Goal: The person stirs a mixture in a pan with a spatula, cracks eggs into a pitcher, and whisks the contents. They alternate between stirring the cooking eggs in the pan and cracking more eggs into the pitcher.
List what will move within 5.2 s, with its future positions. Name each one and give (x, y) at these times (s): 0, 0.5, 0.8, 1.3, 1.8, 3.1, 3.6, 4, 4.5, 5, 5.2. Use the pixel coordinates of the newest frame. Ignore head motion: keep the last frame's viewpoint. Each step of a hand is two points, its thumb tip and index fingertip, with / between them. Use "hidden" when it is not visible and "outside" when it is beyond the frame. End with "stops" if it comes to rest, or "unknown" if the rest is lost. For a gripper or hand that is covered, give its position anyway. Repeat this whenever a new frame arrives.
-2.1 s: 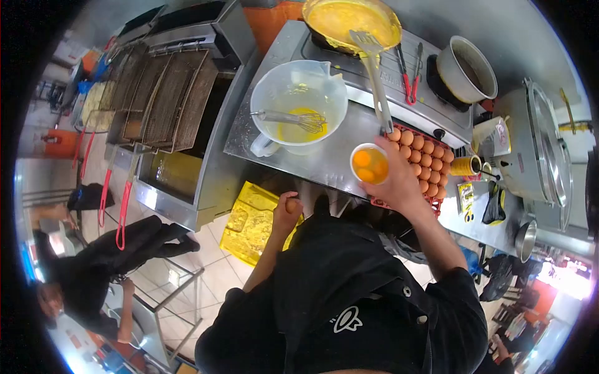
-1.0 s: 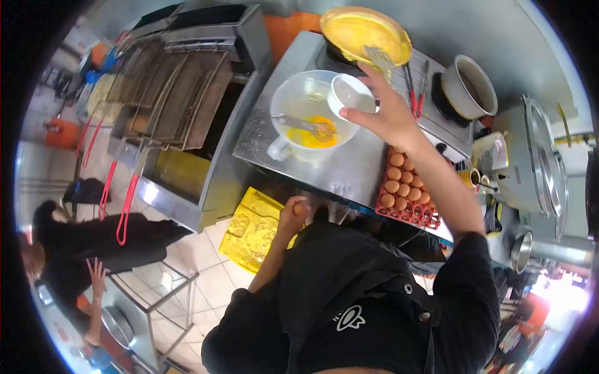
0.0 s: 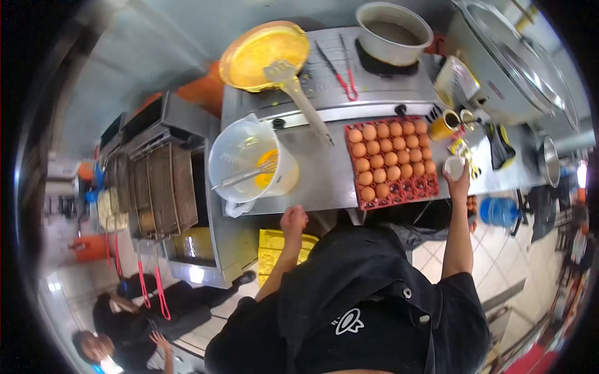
gray slotted spatula: (299, 99) (299, 99) (294, 94) (300, 62) (290, 62) (254, 80) (261, 49) (286, 42) (290, 27) (254, 21) (265, 43)
brown egg: (297, 220) (246, 221) (271, 226) (327, 161) hidden hidden hidden hidden hidden hidden hidden
left hand: (301, 206)/(303, 206) (256, 208)/(254, 205) (260, 213)/(259, 209) (324, 139)/(328, 144) (328, 121)/(327, 123) (324, 119)/(324, 127) (323, 119)/(324, 125) stops
right hand: (444, 170)/(467, 156) (362, 136)/(373, 121) (319, 129)/(321, 103) (323, 47)/(325, 46) (303, 51)/(309, 49) (266, 71)/(274, 70) (272, 43)/(278, 43) (291, 22)/(296, 21) (299, 18)/(299, 18) (263, 7)/(268, 7) (282, 31)/(288, 30)

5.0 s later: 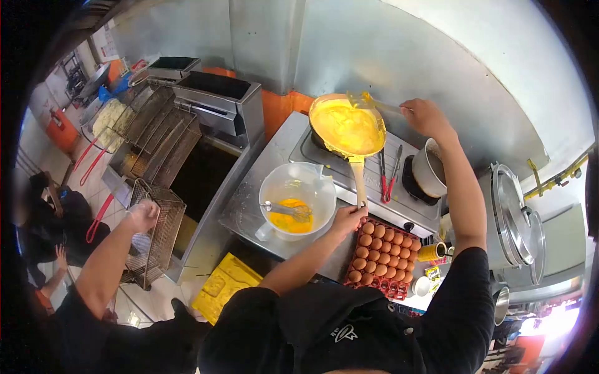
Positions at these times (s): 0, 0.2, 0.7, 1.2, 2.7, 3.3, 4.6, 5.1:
gray slotted spatula: (382, 107) (370, 125) (380, 121) (374, 116) (363, 108) (355, 111) (355, 151) (350, 137)
yellow frying pan: (347, 125) (345, 126) (343, 125) (346, 123) (351, 123) (345, 124) (341, 126) (336, 135)
right hand: (401, 108)/(400, 108) (392, 130)/(393, 130) (387, 121)/(389, 123) (384, 118)/(387, 123) (375, 113)/(378, 113) (369, 114)/(367, 110) (378, 149)/(379, 146) (362, 143)/(363, 139)

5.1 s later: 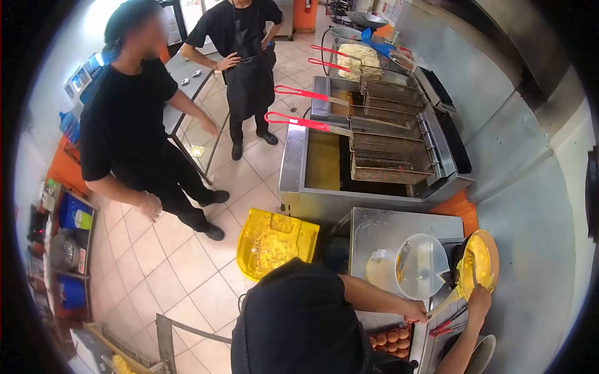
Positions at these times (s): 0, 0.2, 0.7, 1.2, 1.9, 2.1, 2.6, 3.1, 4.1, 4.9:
gray slotted spatula: (475, 276) (486, 276) (482, 306) (484, 290) (500, 279) (490, 300) (496, 290) (505, 281) (495, 268) (499, 278)
right hand: (475, 287)/(477, 286) (488, 294)/(490, 294) (492, 321)/(492, 319) (489, 305)/(488, 305) (509, 295)/(509, 297) (500, 309)/(500, 311) (501, 304)/(501, 304) (512, 298)/(512, 294) (497, 282)/(500, 278) (504, 295)/(502, 297)

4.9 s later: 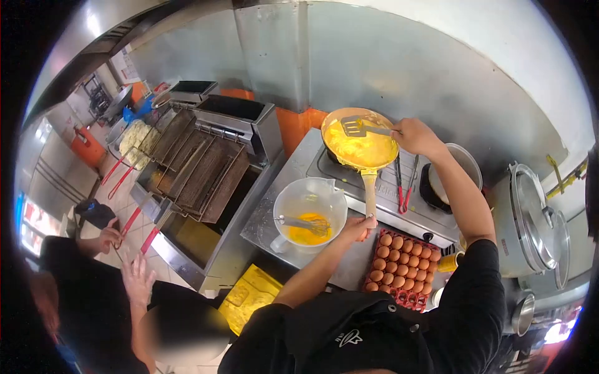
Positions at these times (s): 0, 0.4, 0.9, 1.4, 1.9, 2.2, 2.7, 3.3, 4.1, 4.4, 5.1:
gray slotted spatula: (373, 129) (353, 150) (355, 129) (376, 154) (386, 159) (384, 146) (388, 142) (391, 139) (382, 156) (385, 156) (380, 142)
right hand: (394, 131)/(397, 132) (370, 150)/(374, 155) (365, 132)/(367, 133) (404, 156)/(406, 156) (405, 162)/(409, 165) (400, 149)/(403, 150) (408, 134)/(407, 133) (406, 135)/(408, 136) (397, 145)/(394, 142) (399, 151)/(401, 154) (397, 152)/(396, 148)

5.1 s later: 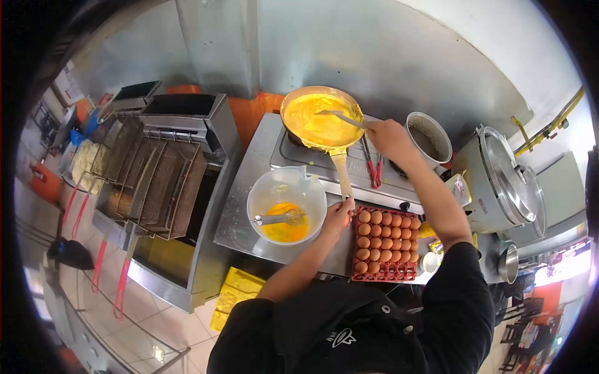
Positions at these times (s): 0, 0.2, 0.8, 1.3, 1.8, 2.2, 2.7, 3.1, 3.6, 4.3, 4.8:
gray slotted spatula: (348, 120) (352, 130) (335, 130) (345, 120) (346, 164) (347, 182) (343, 168) stops
clear plastic pitcher: (286, 206) (286, 206) (286, 206) (286, 206) (286, 206) (286, 206) (286, 206) (286, 206) (286, 208) (306, 239) (306, 239)
brown egg: hidden hidden hidden hidden hidden (336, 250) (342, 265) (323, 272) (236, 181) (259, 206) (303, 237)
brown egg: (373, 267) (373, 267) (373, 267) (373, 267) (373, 267) (374, 267) (374, 267) (373, 265) (338, 188) (366, 232) (316, 223)
left hand: (351, 196)/(352, 207) (352, 198)/(352, 208) (352, 198)/(353, 204) (353, 196)/(354, 207) (348, 203)/(350, 207) (339, 234)/(344, 236) (343, 263)/(340, 256) (329, 274)/(316, 251) (226, 175)/(239, 171) (268, 210)/(262, 188) (310, 245)/(304, 222)
right hand: (370, 128)/(368, 125) (380, 129)/(380, 131) (355, 132)/(356, 133) (360, 137)/(359, 128) (357, 194)/(362, 177) (353, 215)/(364, 193) (377, 276)/(377, 266) (378, 269)/(383, 255) (344, 197)/(340, 181) (370, 240)/(373, 219) (318, 238)/(321, 212)

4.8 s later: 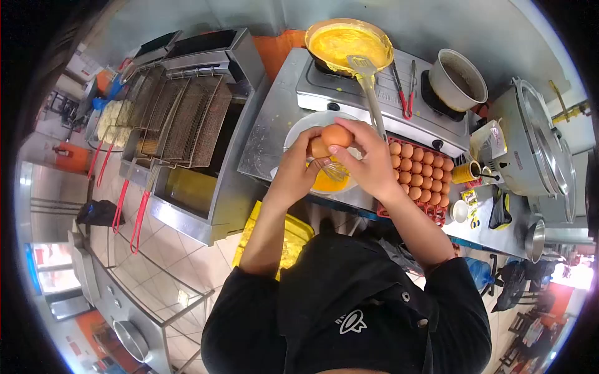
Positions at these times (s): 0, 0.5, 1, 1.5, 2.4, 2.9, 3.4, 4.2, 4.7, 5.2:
brown egg: (320, 147) (319, 144) (311, 137) (307, 140) (310, 138) (315, 140) (307, 127) (374, 221) (364, 199) (342, 152)
brown egg: (337, 137) (354, 119) (348, 112) (337, 120) (329, 129) (332, 128) (333, 122) hidden hidden hidden
brown egg: (388, 202) (388, 202) (388, 202) (388, 202) (388, 202) (388, 202) (388, 202) (388, 202) (389, 200) (358, 131)
left hand: (328, 156)/(322, 130) (326, 150)/(324, 127) (327, 142)/(318, 108) (330, 148)/(321, 110) (326, 139)/(323, 120) (328, 138)/(327, 115) (324, 130)/(315, 103) (378, 211)/(374, 208) (372, 210)/(365, 182) (348, 163)/(341, 132)
right hand: (336, 145)/(340, 117) (357, 120)/(355, 105) (347, 121)/(346, 97) (338, 128)/(339, 104) (330, 137)/(329, 117) (336, 133)/(333, 110) (337, 133)/(332, 106) (450, 266)/(455, 265) (389, 208)/(388, 200) (367, 148)/(372, 115)

